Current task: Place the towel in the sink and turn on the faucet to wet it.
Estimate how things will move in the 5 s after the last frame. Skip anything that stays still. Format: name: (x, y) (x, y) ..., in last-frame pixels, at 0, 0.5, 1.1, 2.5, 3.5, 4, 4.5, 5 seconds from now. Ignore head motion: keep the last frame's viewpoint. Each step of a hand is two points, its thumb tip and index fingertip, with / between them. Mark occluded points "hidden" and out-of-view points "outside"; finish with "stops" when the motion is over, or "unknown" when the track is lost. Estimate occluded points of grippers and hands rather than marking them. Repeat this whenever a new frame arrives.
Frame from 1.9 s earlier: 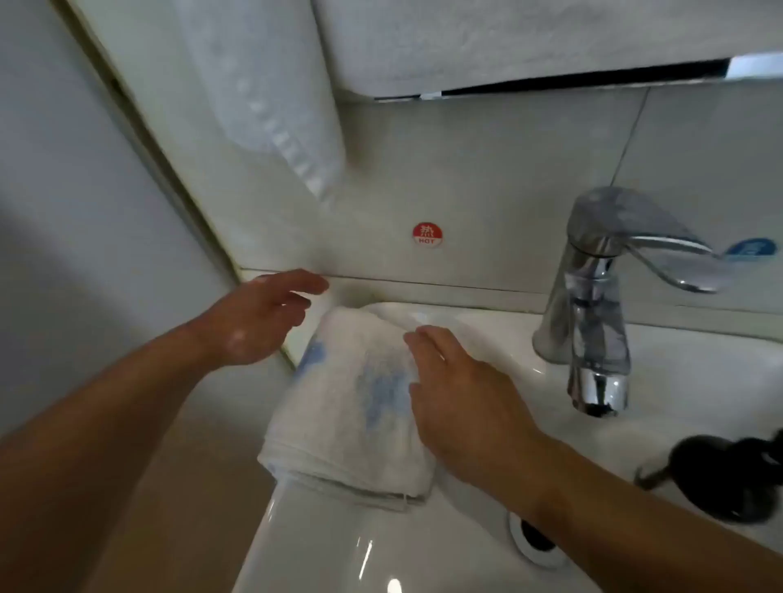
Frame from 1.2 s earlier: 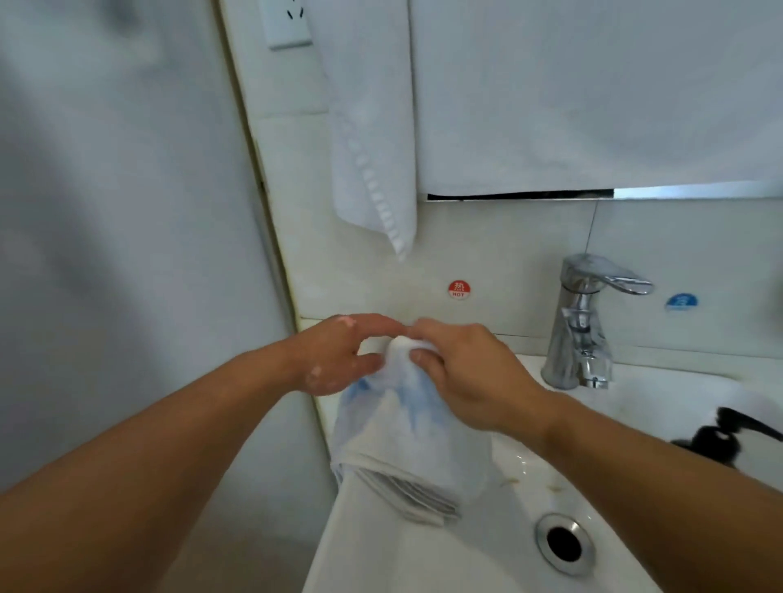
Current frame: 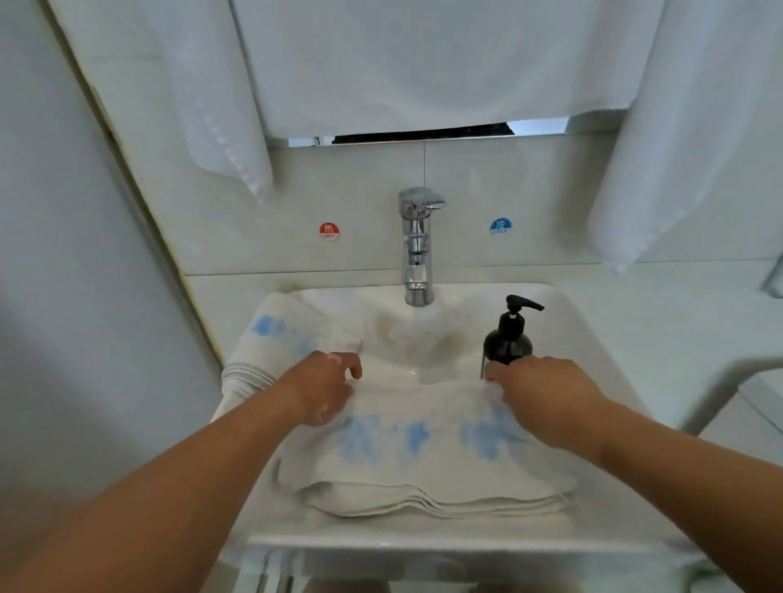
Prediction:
white towel with blue stains: (426, 446) (430, 447) (429, 451) (521, 408) (430, 459) (421, 459) stops
left hand: (347, 384)/(355, 378) (362, 477)/(364, 401) (360, 487)/(363, 399) (402, 437)/(408, 434) (347, 481)/(342, 409) (352, 485)/(332, 421) (351, 482)/(334, 429) (349, 482)/(335, 422)
right hand: (524, 393)/(500, 382) (435, 230)/(456, 179) (438, 111)/(436, 117) (596, 282)/(580, 298) (530, 497)/(520, 440) (517, 513)/(501, 447) (513, 504)/(491, 413) (504, 498)/(484, 415)

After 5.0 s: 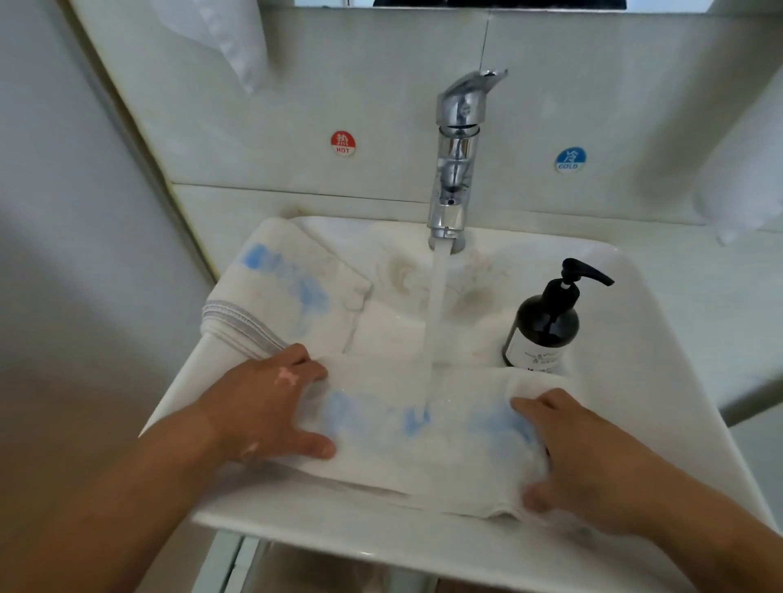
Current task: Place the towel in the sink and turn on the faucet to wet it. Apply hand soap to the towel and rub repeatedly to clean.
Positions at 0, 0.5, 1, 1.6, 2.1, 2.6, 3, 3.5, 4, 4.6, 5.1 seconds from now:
white towel with blue stains: (418, 434) (417, 433) (418, 434) (445, 435) (461, 434) (325, 404) (358, 411) (451, 436) stops
left hand: (335, 455)/(330, 375) (339, 462)/(318, 404) (341, 457)/(332, 378) (362, 474)/(361, 376) (372, 433)/(369, 388) (264, 375)/(277, 323) (271, 390)/(290, 338) (362, 430)/(359, 377) (356, 432)/(358, 359) stops
right hand: (511, 493)/(503, 393) (514, 497)/(512, 404) (507, 471)/(520, 382) (556, 436)/(547, 373) (567, 441)/(563, 379) (403, 450)/(400, 374) (476, 452)/(463, 396) (569, 484)/(563, 385) (474, 164)/(498, 47) (582, 329)/(615, 302) (487, 356)/(528, 312)

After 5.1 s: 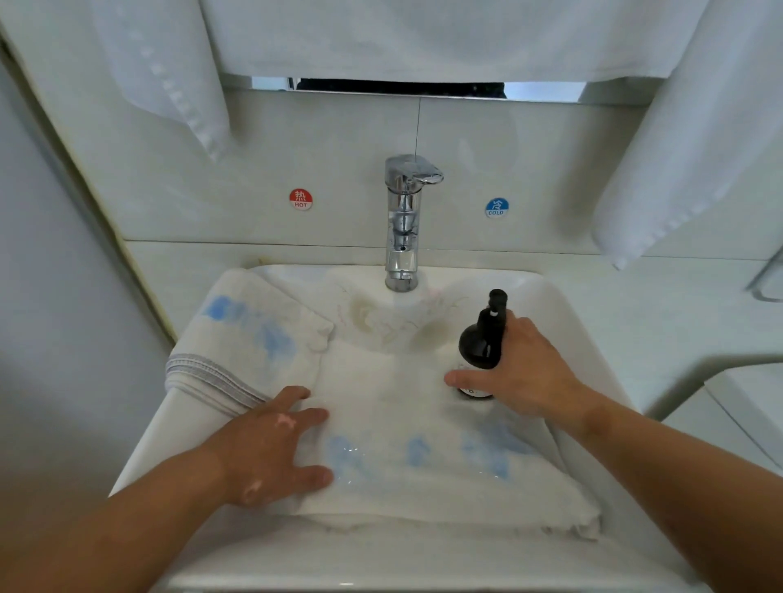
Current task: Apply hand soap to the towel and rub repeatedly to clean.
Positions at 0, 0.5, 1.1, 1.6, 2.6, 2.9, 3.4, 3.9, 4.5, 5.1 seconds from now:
white towel with blue stains: (426, 465) (423, 465) (382, 475) (372, 487) (423, 467) (425, 465) (421, 459) (418, 464) (402, 401) (406, 460)
black soap pump bottle: (482, 350) (465, 359) (420, 442) (407, 465) (628, 482) (619, 457) (489, 324) (501, 337) stops
left hand: (336, 471)/(330, 400) (336, 473)/(330, 402) (333, 482)/(326, 407) (334, 484)/(331, 408) (331, 483)/(329, 408) (331, 483)/(329, 407) (304, 430)/(303, 393) (335, 412)/(338, 404) (345, 350)/(354, 324) (369, 313)/(378, 336)
right hand: (449, 382)/(479, 338) (457, 386)/(447, 326) (399, 454)/(359, 332) (389, 478)/(332, 390) (576, 481)/(491, 386) (573, 465)/(487, 338) (460, 333)/(496, 267) (442, 387)/(432, 337) (406, 253)/(395, 286) (387, 315)/(385, 345)

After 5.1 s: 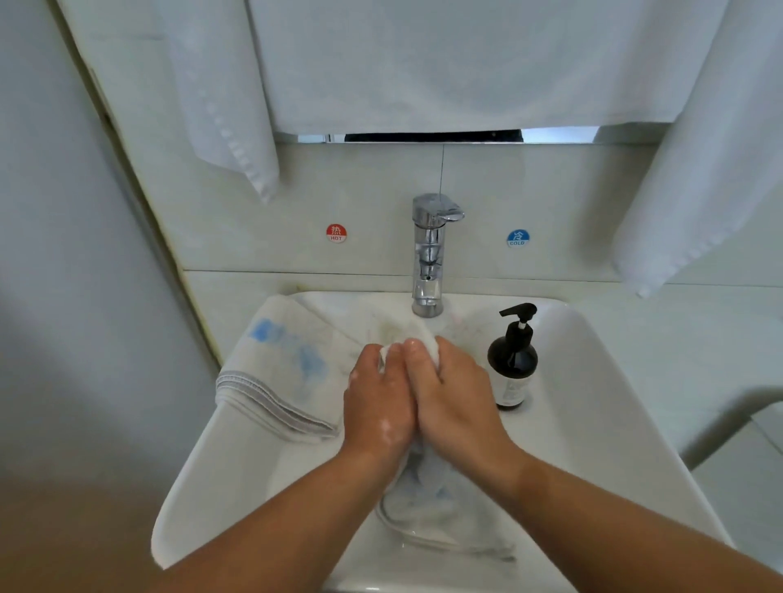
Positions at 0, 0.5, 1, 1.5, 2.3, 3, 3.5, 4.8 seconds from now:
white towel with blue stains: (431, 477) (429, 474) (450, 463) (433, 467) (435, 458) (434, 469) (472, 470) (478, 469)
left hand: (397, 337)/(404, 358) (406, 327)/(407, 342) (420, 331)/(428, 355) (423, 323)/(427, 348) (402, 316)/(410, 335) (402, 323)/(415, 342) (434, 340)/(444, 364) (453, 347)/(462, 372)
right hand: (413, 339)/(412, 367) (426, 347)/(420, 355) (440, 323)/(439, 342) (441, 353)/(434, 373) (439, 353)/(429, 365) (436, 361)/(417, 346) (459, 328)/(445, 337) (465, 337)/(450, 323)

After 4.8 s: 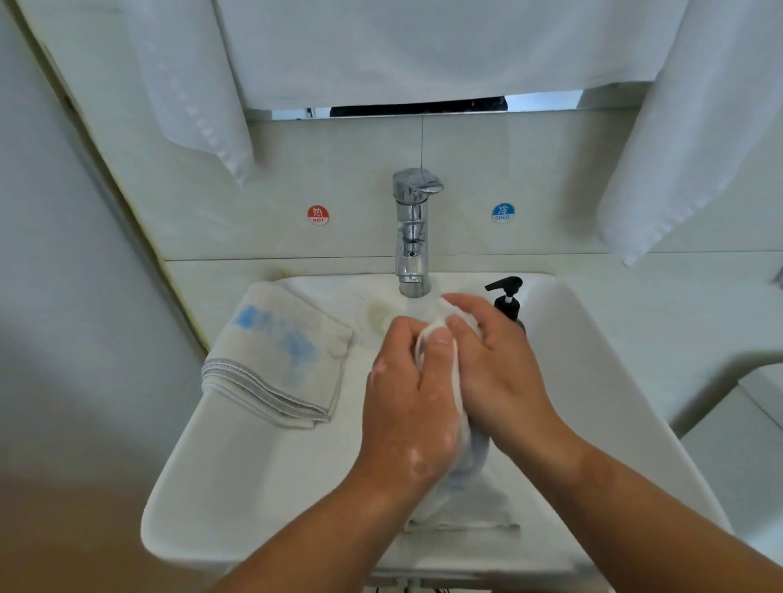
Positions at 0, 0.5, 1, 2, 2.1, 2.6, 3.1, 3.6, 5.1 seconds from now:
white towel with blue stains: (465, 440) (459, 398) (433, 416) (443, 445) (417, 442) (449, 431) (449, 426) (415, 436) (428, 432)
left hand: (435, 320)/(445, 345) (457, 341)/(429, 298) (409, 287)/(412, 277) (431, 318)/(431, 299) (402, 304)/(407, 295) (418, 319)/(424, 319) (431, 319)/(433, 316) (405, 301)/(406, 298) (422, 338)/(428, 340)
right hand: (449, 312)/(434, 298) (498, 276)/(479, 273) (427, 312)/(427, 300) (447, 333)/(435, 342) (424, 348)/(413, 346) (440, 301)/(435, 305) (456, 303)/(444, 310) (430, 341)/(425, 354) (448, 317)/(443, 325)

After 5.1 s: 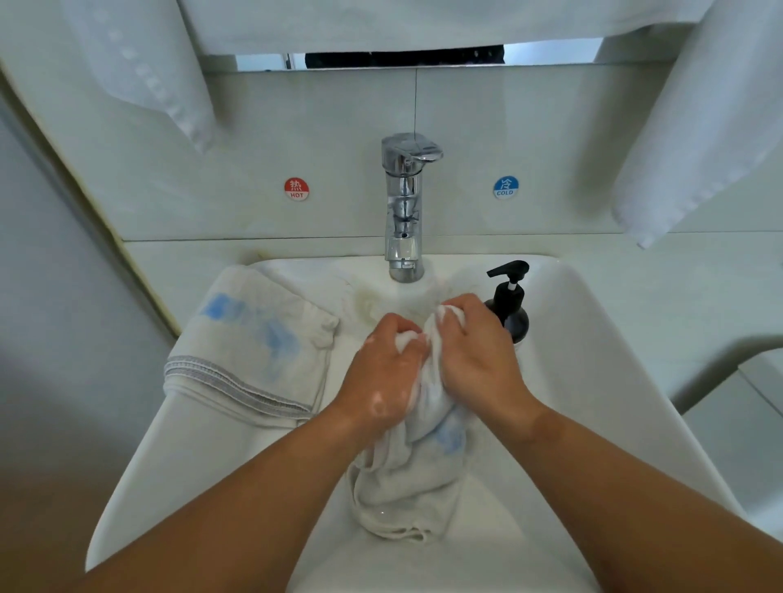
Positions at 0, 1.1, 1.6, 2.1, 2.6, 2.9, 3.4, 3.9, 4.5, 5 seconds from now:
white towel with blue stains: (422, 434) (410, 435) (420, 435) (421, 434) (416, 436) (421, 434) (422, 429) (431, 427) (417, 404) (392, 404)
left hand: (415, 330)/(422, 332) (395, 325)/(399, 330) (421, 337)/(426, 338) (426, 323)/(432, 319) (394, 304)/(399, 299) (415, 318)/(422, 311) (391, 306)/(399, 303) (414, 320)/(424, 319) (413, 320)/(390, 328) (378, 334)/(345, 285)
right hand: (445, 306)/(438, 315) (419, 319)/(420, 326) (449, 308)/(443, 321) (448, 325)/(440, 348) (427, 336)/(431, 357) (445, 332)/(441, 352) (423, 322)/(431, 344) (447, 291)/(448, 312) (462, 290)/(461, 311) (414, 357)/(404, 362)

